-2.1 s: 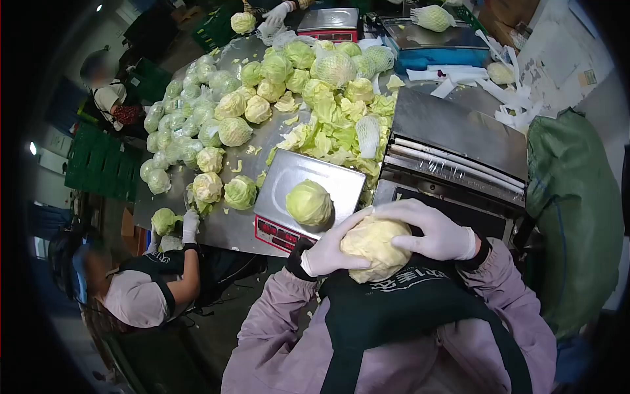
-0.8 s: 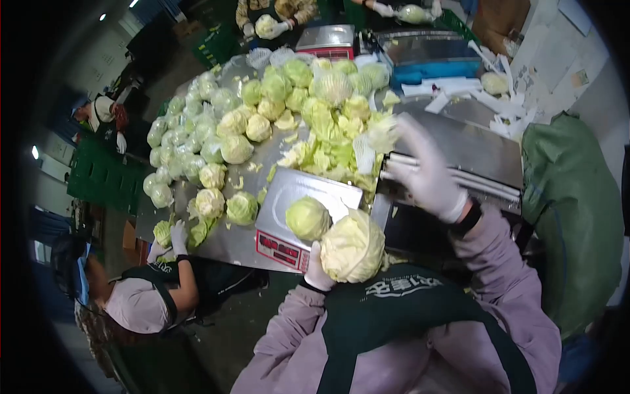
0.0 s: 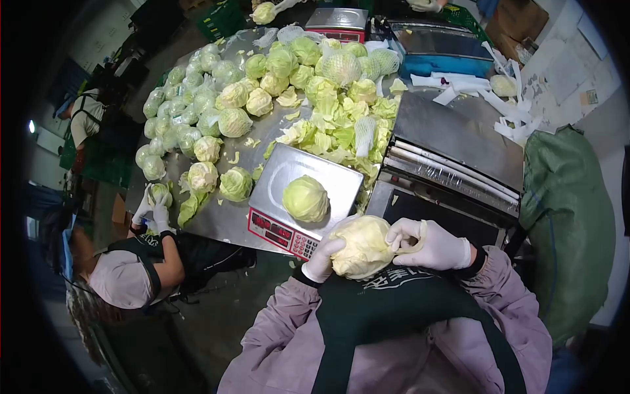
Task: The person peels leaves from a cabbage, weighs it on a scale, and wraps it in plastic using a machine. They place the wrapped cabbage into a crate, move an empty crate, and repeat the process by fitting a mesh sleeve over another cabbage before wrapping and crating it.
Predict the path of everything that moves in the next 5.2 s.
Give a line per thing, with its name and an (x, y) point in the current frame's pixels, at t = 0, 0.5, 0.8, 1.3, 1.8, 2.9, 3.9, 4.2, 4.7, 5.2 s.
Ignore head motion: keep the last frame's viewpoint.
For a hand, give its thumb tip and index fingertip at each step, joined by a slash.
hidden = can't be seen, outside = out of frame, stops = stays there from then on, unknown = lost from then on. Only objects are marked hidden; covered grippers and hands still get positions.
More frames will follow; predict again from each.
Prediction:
pale yellow cabbage: (361, 246) (362, 243) (352, 236) (281, 184) (286, 181) (319, 174) (284, 171) (286, 177) (298, 188) (288, 180)
left hand: (341, 241)/(358, 219) (343, 239)/(355, 219) (334, 229)/(345, 211) (247, 196)/(278, 168) (267, 194)/(283, 168) (293, 187)/(317, 160) (253, 188)/(291, 155) (249, 192)/(293, 159) (254, 195)/(298, 163) (249, 196)/(297, 161)
right hand: (398, 263)/(393, 246) (397, 274)/(394, 255) (387, 278)/(389, 262) (385, 266)/(380, 252) (313, 224)/(299, 174) (334, 213)/(331, 193) (313, 188)/(301, 136) (321, 191)/(313, 167) (342, 201)/(336, 197) (345, 164)/(335, 131)

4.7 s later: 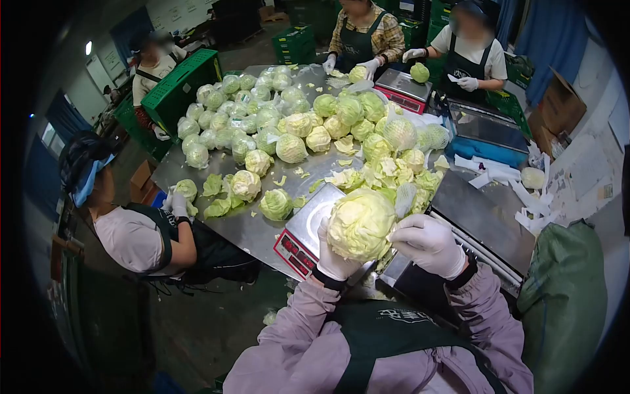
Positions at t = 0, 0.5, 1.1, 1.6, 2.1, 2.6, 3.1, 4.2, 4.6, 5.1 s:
pale yellow cabbage: (361, 226) (349, 217) (359, 214) (356, 212) (352, 201) (352, 201) (353, 202) (354, 207) (345, 203) (354, 202)
left hand: (318, 219)/(359, 206) (312, 219)/(361, 205) (323, 217)/(363, 203) (319, 212)/(361, 199) (315, 208)/(347, 193) (320, 205)/(345, 192) (325, 207)/(344, 193) (357, 227)/(325, 200) (326, 217)/(336, 199) (328, 213)/(342, 194)
right hand: (397, 244)/(396, 239) (406, 218)/(407, 191) (407, 214)/(402, 211) (388, 228)/(389, 214) (376, 229)/(370, 205) (380, 219)/(385, 214) (383, 219)/(387, 215) (394, 223)/(389, 218) (422, 209)/(416, 213) (392, 213)/(389, 205)

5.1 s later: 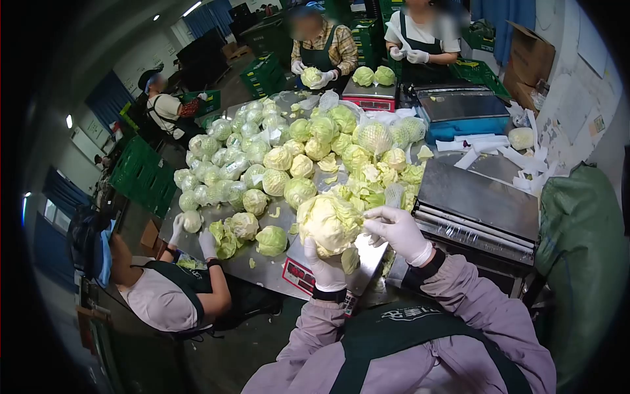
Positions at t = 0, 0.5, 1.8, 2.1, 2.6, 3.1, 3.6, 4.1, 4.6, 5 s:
pale yellow cabbage: (329, 224) (319, 226) (334, 238) (333, 239) (332, 235) (335, 237) (332, 241) (335, 242) (334, 244) (328, 246)
left hand: (304, 240)/(318, 218) (288, 238)/(313, 216) (301, 245)/(341, 224) (301, 246)/(347, 226) (294, 245)/(322, 221) (297, 250)/(323, 224) (293, 251)/(330, 228) (302, 250)/(337, 228) (304, 254)/(335, 232) (292, 261)/(315, 232)
right hand: (365, 225)/(363, 217) (388, 204)/(391, 190) (366, 232)/(362, 222) (391, 206)/(387, 196) (363, 251)/(364, 230) (371, 247)/(370, 235) (390, 217)/(393, 213) (374, 234)/(374, 235) (361, 252)/(357, 233) (369, 246)/(357, 243)

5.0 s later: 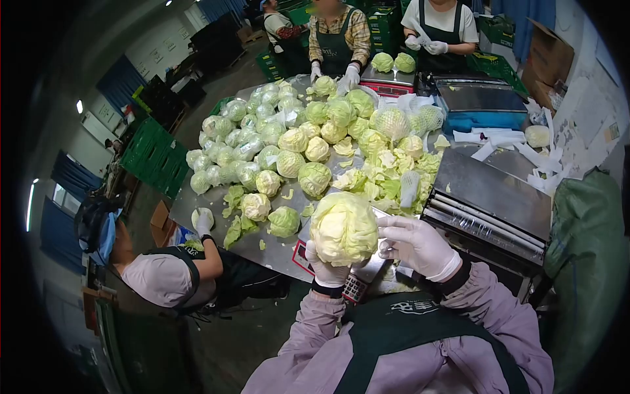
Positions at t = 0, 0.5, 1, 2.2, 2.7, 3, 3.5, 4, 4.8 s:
pale yellow cabbage: (344, 229) (356, 231) (337, 230) (324, 222) (324, 222) (324, 222) (324, 220) (346, 229) (347, 228)
light green cabbage: hidden hidden hidden (385, 234) (389, 178) (368, 160) (354, 170) stops
left hand: (305, 242)/(330, 214) (340, 252)/(340, 211) (332, 242)/(315, 208) (265, 234)/(265, 229) (260, 258)/(258, 252) (315, 238)/(292, 221) (331, 231)/(305, 211) (352, 243)/(326, 217) (443, 223)/(427, 203)
right hand: (387, 230)/(375, 226) (395, 225)/(387, 218) (367, 243)/(374, 203) (377, 240)/(389, 217) (376, 176)/(385, 170) (350, 159)/(363, 147) (353, 169)/(360, 155) (478, 175)/(477, 169) (542, 171)/(543, 171)

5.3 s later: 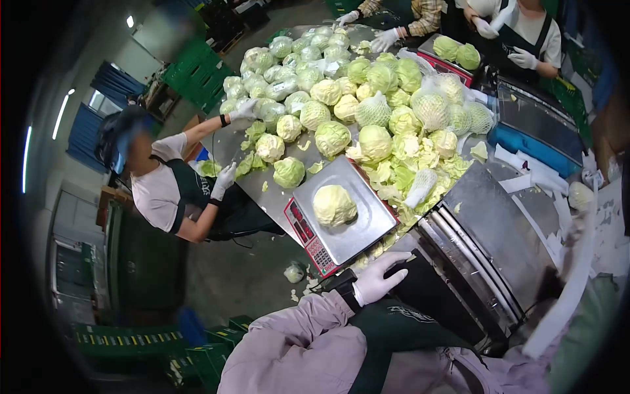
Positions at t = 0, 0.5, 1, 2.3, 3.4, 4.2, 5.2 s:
pale yellow cabbage: (335, 206) (334, 205) (327, 232) (327, 229) (331, 229) (324, 245) (334, 277)
white foam mesh sleeve: (574, 281) (378, 298) (348, 304) (351, 294) (358, 285) hidden hidden
left hand: (404, 273)/(408, 254) (336, 205)/(309, 182) (326, 253)/(307, 218) (324, 250)/(312, 213) (324, 249)/(315, 211) (309, 258)/(316, 225) (322, 272)/(340, 259)
right hand: (590, 226)/(580, 213) (369, 248)/(367, 247) (328, 247)/(335, 234) (333, 244)/(334, 237) (354, 231)/(354, 229) (327, 262)/(328, 247) (335, 286)/(342, 279)

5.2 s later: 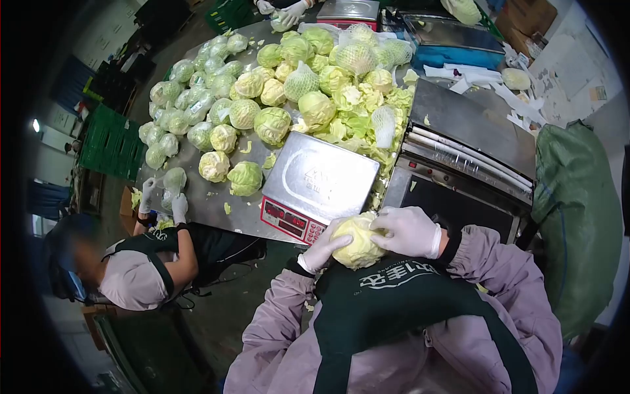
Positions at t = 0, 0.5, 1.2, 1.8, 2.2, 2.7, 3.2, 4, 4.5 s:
left hand: (349, 237)/(353, 219) (345, 234)/(355, 224) (344, 233)/(355, 224) (344, 258)/(347, 224) (351, 266)/(348, 223) (358, 271)/(354, 223) (360, 267)/(356, 219) (359, 263)/(356, 218) (358, 262)/(357, 218)
right hand: (375, 239)/(376, 228) (386, 214)/(382, 198) (386, 228)/(379, 215) (383, 257)/(379, 244) (383, 261)/(383, 251) (387, 265)/(389, 263) (402, 258)/(404, 256) (388, 258)/(387, 246) (391, 249)/(389, 244)

